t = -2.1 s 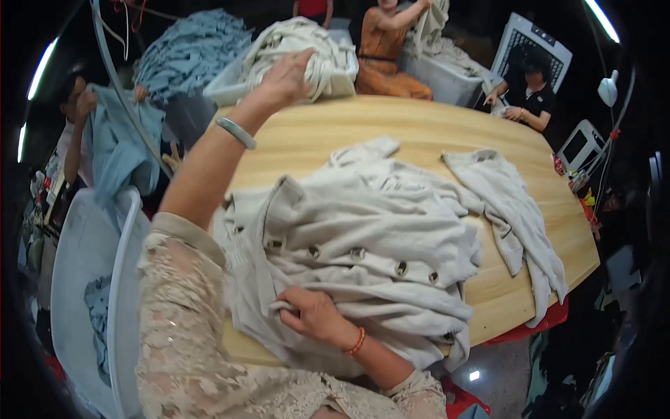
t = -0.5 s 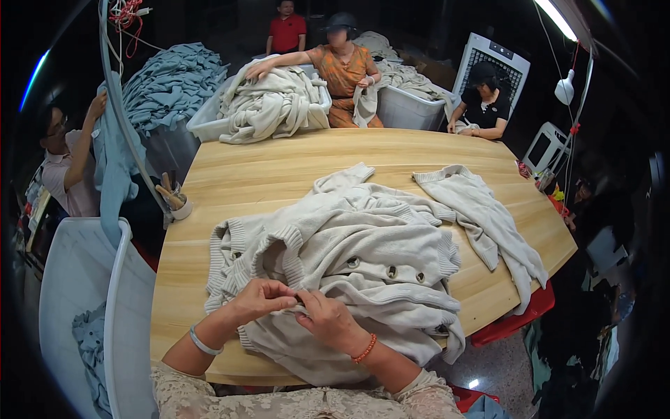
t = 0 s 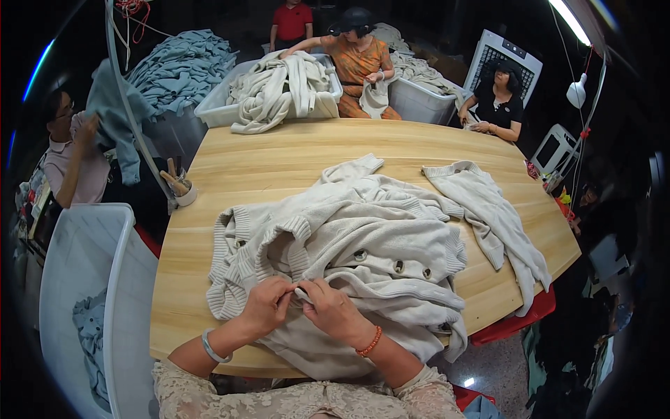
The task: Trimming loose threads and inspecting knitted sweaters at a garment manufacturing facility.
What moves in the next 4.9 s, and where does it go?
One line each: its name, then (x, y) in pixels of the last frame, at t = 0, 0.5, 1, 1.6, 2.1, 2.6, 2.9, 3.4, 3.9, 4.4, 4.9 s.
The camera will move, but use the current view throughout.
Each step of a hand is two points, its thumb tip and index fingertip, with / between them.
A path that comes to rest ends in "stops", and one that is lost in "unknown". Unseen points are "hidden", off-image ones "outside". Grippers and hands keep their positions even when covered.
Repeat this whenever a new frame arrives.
cream buttoned knit cardigan: (354, 278) (351, 279) (348, 281) (357, 279) (360, 277) (360, 275) (368, 279) (367, 277) stops
left hand: (290, 293)/(294, 285) (288, 290)/(290, 286) (259, 257)/(262, 253) (308, 291)/(306, 285) (321, 267)/(325, 258) (331, 272)/(328, 274) (325, 272)/(323, 272) (312, 285)/(319, 275) (314, 285)/(317, 278) (316, 279)/(314, 279) (313, 283)/(309, 278)
right hand: (306, 304)/(301, 282) (311, 300)/(304, 282) (327, 293)/(325, 283) (326, 287)/(325, 287) (323, 304)/(327, 295) (331, 297)/(335, 274) (322, 294)/(331, 269) (326, 292)/(327, 273) (337, 292)/(333, 284) (368, 293)/(369, 286) (360, 297)/(362, 288)

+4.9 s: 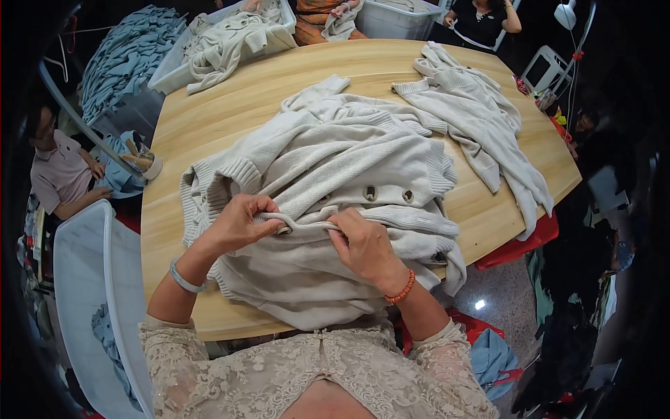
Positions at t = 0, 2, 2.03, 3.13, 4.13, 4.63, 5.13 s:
cream buttoned knit cardigan: (333, 209) (325, 203) (328, 202) (333, 198) (324, 203) (348, 211) (359, 210)
left hand: (280, 226)/(275, 221) (334, 233)/(334, 226) (329, 231)/(326, 223) (387, 218)/(383, 219) (370, 230)/(371, 223) (335, 224)/(337, 215) (388, 227)/(393, 220)
right hand: (332, 233)/(332, 223) (363, 243)/(356, 235) (364, 241)/(359, 232) (383, 240)/(390, 209) (395, 241)/(382, 234) (407, 250)/(407, 241) (405, 263)/(407, 251)

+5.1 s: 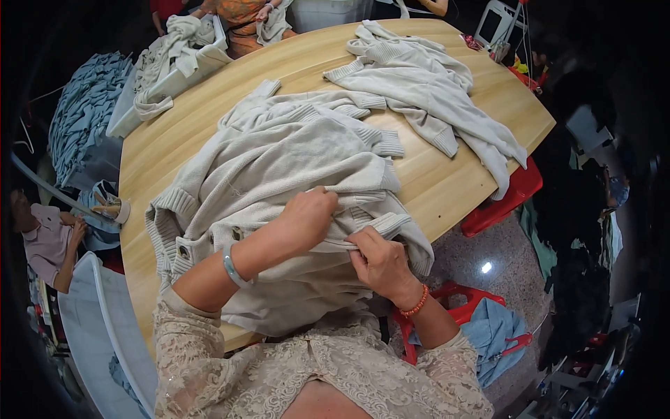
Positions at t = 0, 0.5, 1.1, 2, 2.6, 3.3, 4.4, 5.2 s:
cream buttoned knit cardigan: (293, 209) (274, 215) (278, 215) (295, 207) (276, 213) (272, 214) (282, 215) (300, 227)
left hand: (329, 219)/(334, 211) (353, 230)/(353, 226) (339, 235)/(344, 229) (366, 211)/(364, 201) (386, 213)/(382, 213) (390, 205)/(383, 209) (370, 229)/(366, 225) (283, 239)/(285, 198)
right hand: (352, 252)/(350, 240) (356, 244)/(355, 216) (367, 240)/(353, 229) (386, 253)/(383, 242) (396, 231)/(394, 222) (406, 224)/(400, 200) (399, 231)/(388, 220) (472, 205)/(480, 187)

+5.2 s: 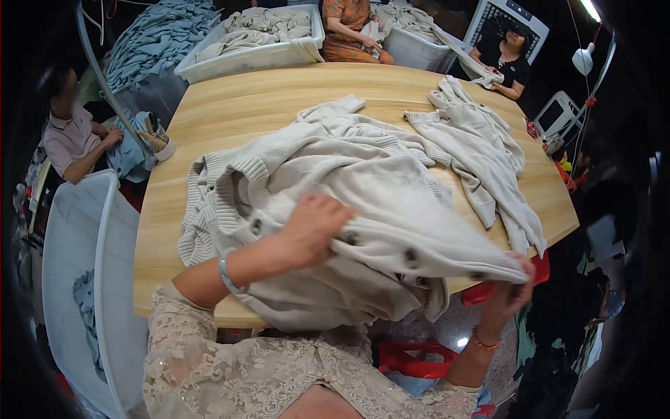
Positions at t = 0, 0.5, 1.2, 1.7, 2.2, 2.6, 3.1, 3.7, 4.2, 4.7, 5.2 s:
cream buttoned knit cardigan: (361, 241) (412, 240) (486, 299) (383, 33) hidden hidden hidden hidden hidden hidden hidden
cream buttoned knit cardigan: hidden (287, 221) (287, 221) (287, 221) (287, 221) (264, 225) (253, 196) (294, 170) (329, 209) (321, 213) (307, 207)
left hand: (334, 246)/(355, 211) (456, 333)/(495, 297) (462, 349)/(477, 313) outside (254, 247)/(263, 222) (253, 236)/(263, 224) (249, 155)/(255, 146) (230, 110)/(236, 99) (224, 188)/(232, 163) (218, 211)/(219, 194) (233, 164)/(231, 166)
right hand: (504, 271)/(513, 259) (415, 279)/(445, 233) (501, 325)/(508, 299) (485, 224)/(484, 210) (389, 262)/(393, 233) (378, 282)/(380, 244) (406, 238)/(401, 214) (430, 188)/(421, 165) (431, 225)/(433, 210) (385, 286)/(392, 261) (429, 224)/(428, 221)

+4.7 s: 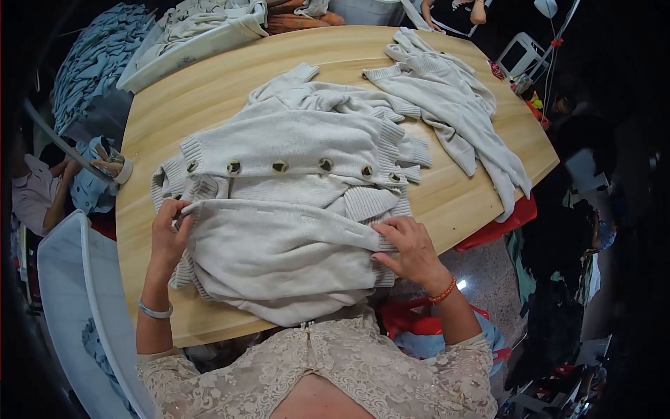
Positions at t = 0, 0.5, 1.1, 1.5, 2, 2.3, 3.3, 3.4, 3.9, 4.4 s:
cream buttoned knit cardigan: (293, 204) (281, 199) (274, 189) (281, 194) (307, 220) (291, 228) (261, 222) (259, 221) (257, 216) (289, 203)
left hand: (189, 218)/(185, 201) (192, 165)/(191, 166) (212, 166)/(201, 171) (204, 170)/(200, 176) (246, 229)/(233, 228) (246, 258)/(244, 245) (267, 238)/(265, 229) (270, 242)/(270, 237) (264, 262)/(270, 243) (252, 251)/(256, 243)
right hand: (378, 255)/(380, 228) (411, 182)/(409, 179) (388, 186)/(389, 171) (394, 173)/(395, 163) (457, 171)/(458, 162) (377, 213)/(375, 203) (281, 267)/(276, 255) (279, 262)/(273, 247) (278, 262)/(271, 230) (276, 253)/(262, 233)

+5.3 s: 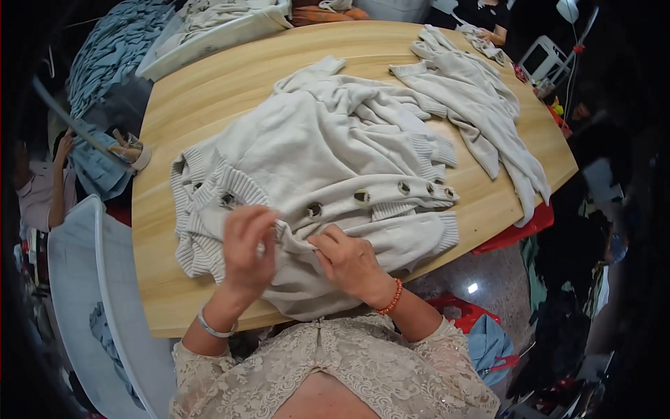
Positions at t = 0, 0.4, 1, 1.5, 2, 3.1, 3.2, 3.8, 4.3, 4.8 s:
left hand: (270, 232)/(278, 216) (319, 226)/(319, 211) (327, 232)/(328, 225) (315, 233)/(322, 222) (305, 235)/(300, 229) (353, 226)/(354, 222) (348, 240)/(355, 227) (355, 245)/(355, 237) (376, 235)/(383, 222) (376, 233)/(372, 230)
right hand: (318, 250)/(313, 240) (324, 254)/(319, 244) (331, 242)/(328, 218) (340, 236)/(324, 221) (340, 251)/(341, 242) (352, 246)/(359, 222) (357, 243)/(360, 222) (373, 252)/(367, 244) (384, 251)/(383, 243) (384, 251)/(390, 234)

